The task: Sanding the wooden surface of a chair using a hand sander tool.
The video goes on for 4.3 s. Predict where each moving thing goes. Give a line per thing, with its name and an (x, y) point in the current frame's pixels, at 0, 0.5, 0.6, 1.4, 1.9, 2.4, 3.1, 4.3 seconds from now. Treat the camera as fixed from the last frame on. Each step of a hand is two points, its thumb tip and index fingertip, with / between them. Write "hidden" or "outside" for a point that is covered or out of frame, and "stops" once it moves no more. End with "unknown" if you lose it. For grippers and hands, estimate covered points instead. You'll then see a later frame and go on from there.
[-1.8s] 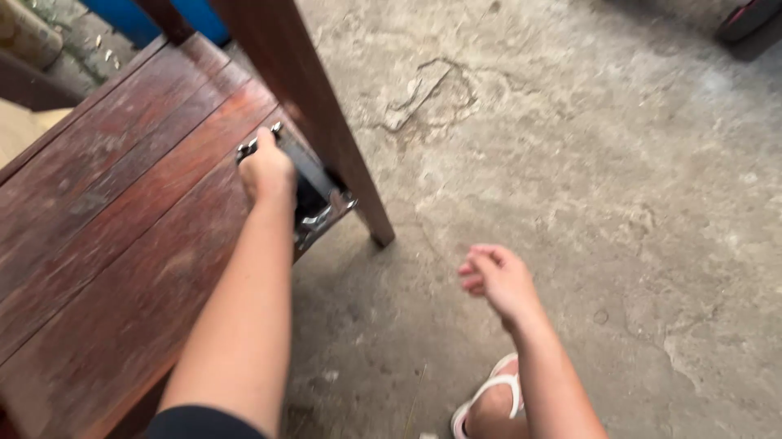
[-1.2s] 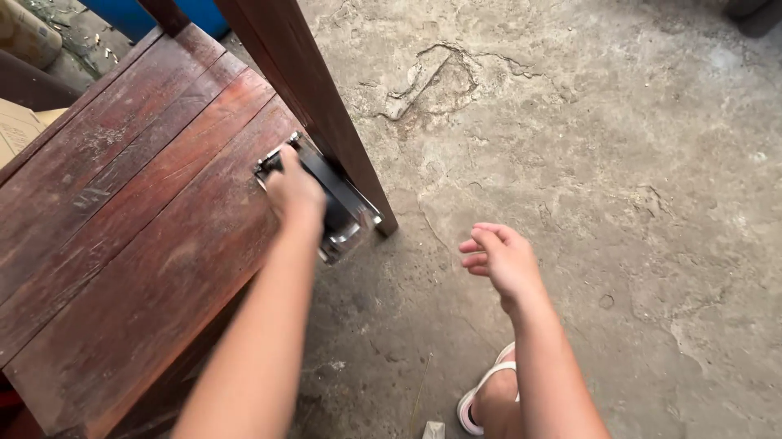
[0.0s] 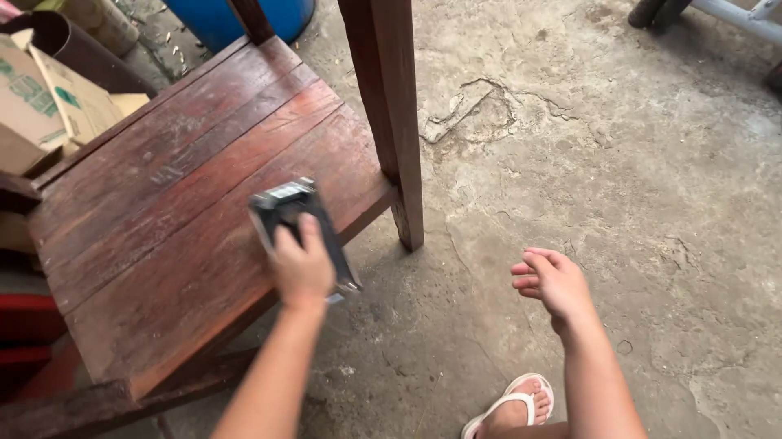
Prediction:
black hand sander with metal clamps: (305, 241) (368, 195) (365, 200) (366, 205) (365, 196) (363, 201) (360, 207) (371, 209)
left hand: (314, 215)/(309, 228) (347, 151)/(347, 179) (353, 152)/(350, 176) (372, 175)/(350, 189) (416, 156)/(396, 174) (589, 202)/(555, 212) (344, 171)/(335, 195) (358, 161)/(348, 188)
right hand: (530, 255)/(523, 252) (521, 250)/(514, 249) (514, 251)/(506, 251) (496, 253)/(492, 253) (512, 264)/(507, 264) (486, 256)/(487, 256) (498, 272)/(492, 272) (496, 277)/(489, 277)

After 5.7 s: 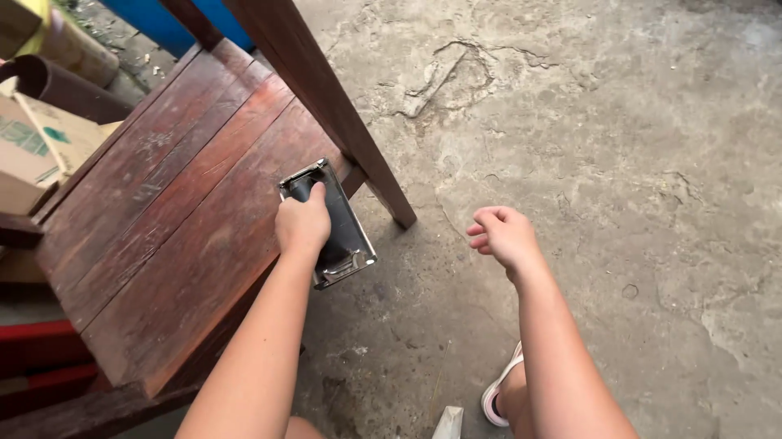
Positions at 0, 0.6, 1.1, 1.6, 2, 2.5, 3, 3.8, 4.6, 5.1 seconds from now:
black hand sander with metal clamps: (330, 224) (324, 179) (331, 168) (352, 197) (307, 158) (357, 203) (314, 150) (346, 181) (359, 204) (196, 242)
left hand: (319, 180)/(304, 204) (306, 138)/(302, 159) (309, 127)/(310, 140) (335, 159)/(328, 181) (288, 112)/(287, 129) (335, 155)/(333, 177) (299, 111)/(296, 125) (325, 136)/(319, 160) (350, 163)/(338, 180) (223, 223)/(239, 233)
right hand: (479, 214)/(474, 217) (493, 211)/(489, 214) (490, 218)/(485, 218) (490, 217)/(484, 219) (510, 223)/(507, 221) (478, 228)/(474, 227) (453, 211)/(449, 213) (460, 202)/(457, 204) (449, 222)/(448, 223) (218, 300)/(226, 266)

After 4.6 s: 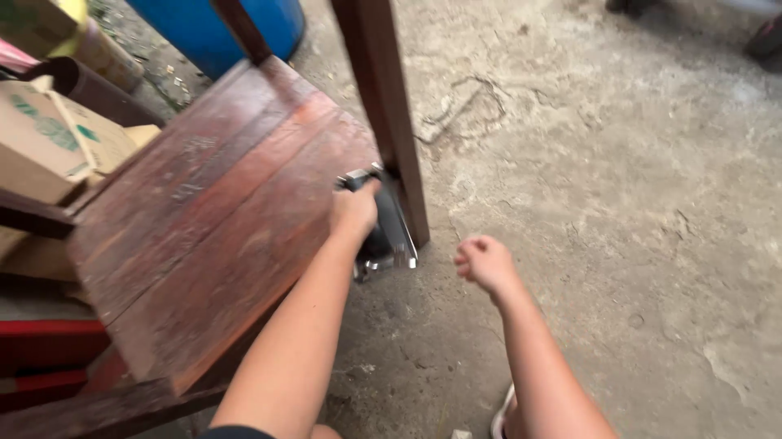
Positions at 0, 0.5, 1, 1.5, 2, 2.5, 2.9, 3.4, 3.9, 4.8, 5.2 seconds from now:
black hand sander with metal clamps: (379, 222) (226, 247) (353, 221) (277, 293) (213, 363) (372, 288) (470, 322) (540, 349) (437, 209) (430, 188) (394, 215)
reddish-brown wooden chair: (220, 213) (220, 213) (220, 213) (197, 236) (204, 230) (218, 233) (241, 179) (327, 134) (322, 139) (272, 162) (293, 143)
left hand: (375, 182)/(359, 199) (249, 231)/(261, 243) (124, 423)/outside outside outside (15, 410)/outside (282, 225)/(242, 232) (540, 86)/(441, 79) outside outside/(36, 157) (51, 231)/(133, 219)
right hand: (465, 245)/(462, 247) (249, 304)/(259, 271) (328, 224)/(335, 197) (243, 295)/(283, 281) (164, 370)/(211, 349) (342, 269)/(371, 274) (444, 300)/(473, 303) (480, 302)/(507, 285) (413, 174)/(443, 201) (407, 162)/(433, 158) (361, 198)/(389, 193)

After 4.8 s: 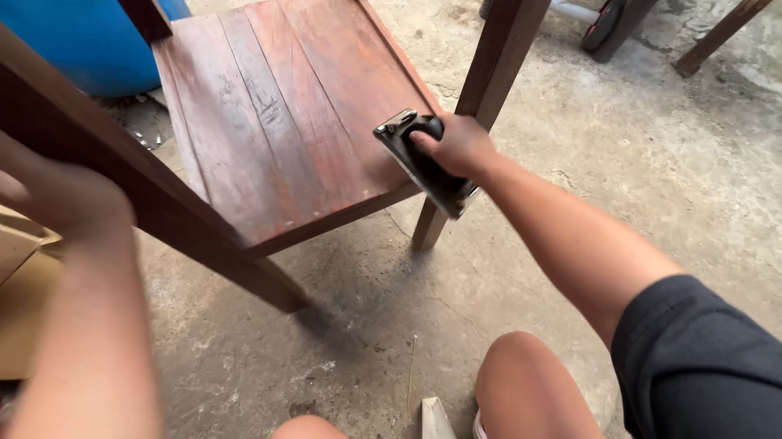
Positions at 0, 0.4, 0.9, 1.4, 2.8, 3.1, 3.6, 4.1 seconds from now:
black hand sander with metal clamps: (428, 162) (396, 186) (414, 192) (438, 194) (418, 184) (362, 215) (364, 208) (329, 184)
reddish-brown wooden chair: (299, 119) (308, 108) (300, 109) (318, 113) (331, 119) (335, 124) (333, 117) (334, 103)
left hand: outside/(24, 71) (66, 158)/(132, 168) (39, 138)/(112, 131) (68, 130)/(134, 129) (88, 198)/(116, 169) (98, 202)/(120, 179) (105, 180)/(150, 195) (107, 180)/(154, 190)
right hand: (412, 136)/(428, 136) (369, 168)/(387, 168) (396, 174)/(419, 162) (419, 172)/(443, 168) (280, 212)/(310, 209) (340, 195)/(364, 195) (346, 188)/(370, 190) (312, 155)/(328, 161)

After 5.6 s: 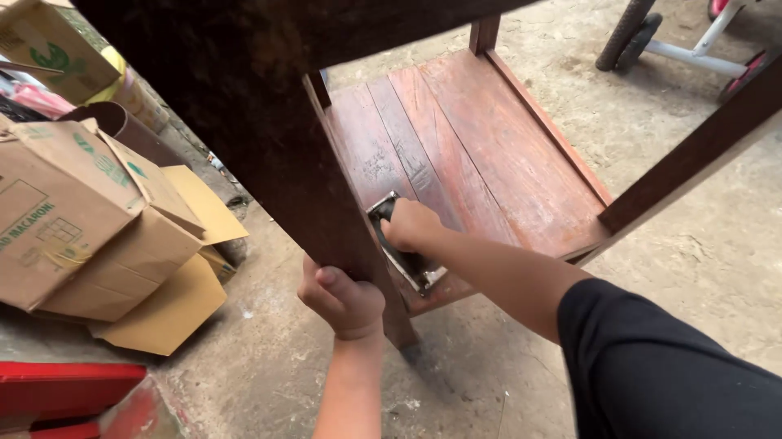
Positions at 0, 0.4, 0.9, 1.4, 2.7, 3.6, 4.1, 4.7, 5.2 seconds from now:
black hand sander with metal clamps: (406, 244) (409, 249) (426, 247) (456, 231) (474, 252) (662, 140) (766, 177) (732, 142) (726, 109)
reddish-brown wooden chair: (452, 173) (447, 178) (454, 166) (448, 183) (457, 170) (473, 177) (471, 189) (504, 202) (510, 185)
left hand: (321, 268)/(344, 236) (294, 286)/(312, 247) (287, 290)/(304, 263) (273, 289)/(288, 263) (287, 295)/(305, 255) (425, 247)/(416, 243) (520, 243)/(483, 229) (510, 299)/(492, 281) (559, 313)/(542, 291)
right hand: (386, 229)/(403, 226) (408, 254)/(403, 246) (428, 253)/(423, 247) (439, 257)/(432, 242) (464, 249)/(462, 240) (670, 120)/(681, 110) (762, 160)/(771, 139) (734, 119)/(753, 112) (752, 82)/(774, 77)

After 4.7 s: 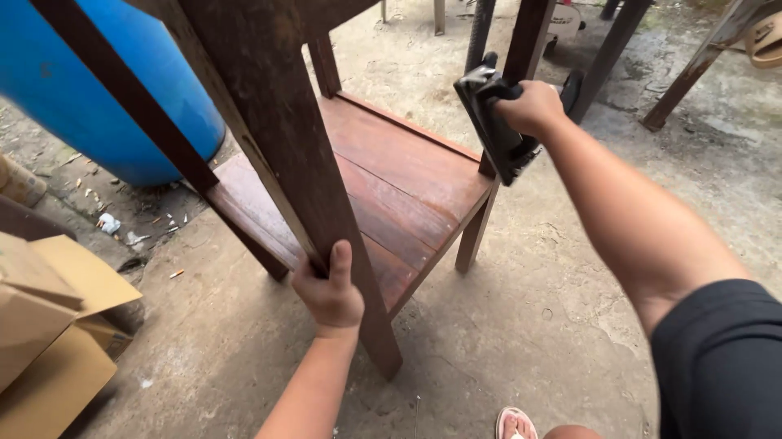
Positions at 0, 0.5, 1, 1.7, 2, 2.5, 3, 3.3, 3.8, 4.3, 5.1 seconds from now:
black hand sander with metal clamps: (499, 124) (495, 105) (678, 145) (460, 234) (472, 232) (456, 245) (440, 232) (374, 239) (502, 230) (416, 243) (443, 226)
reddish-brown wooden chair: (360, 195) (358, 180) (411, 171) (435, 162) (430, 158) (412, 162) (423, 158) (424, 153) (417, 162) (417, 166) (418, 152)
left hand: (342, 246)/(341, 245) (373, 246)/(365, 236) (577, 169)/(536, 159) (614, 156)/(555, 140) (177, 161)/(186, 156) (174, 136)/(201, 115) (186, 132)/(214, 114) (193, 131)/(218, 107) (184, 137)/(204, 118) (183, 138)/(210, 123) (195, 125)/(230, 116)
right hand: (491, 109)/(504, 104) (500, 86)/(514, 81) (662, 122)/(679, 128) (490, 240)/(509, 231) (442, 205)/(463, 202) (428, 213)/(450, 238) (417, 212)/(431, 220) (366, 217)/(378, 223) (483, 195)/(491, 200) (404, 225)/(414, 226) (426, 205)/(425, 210)

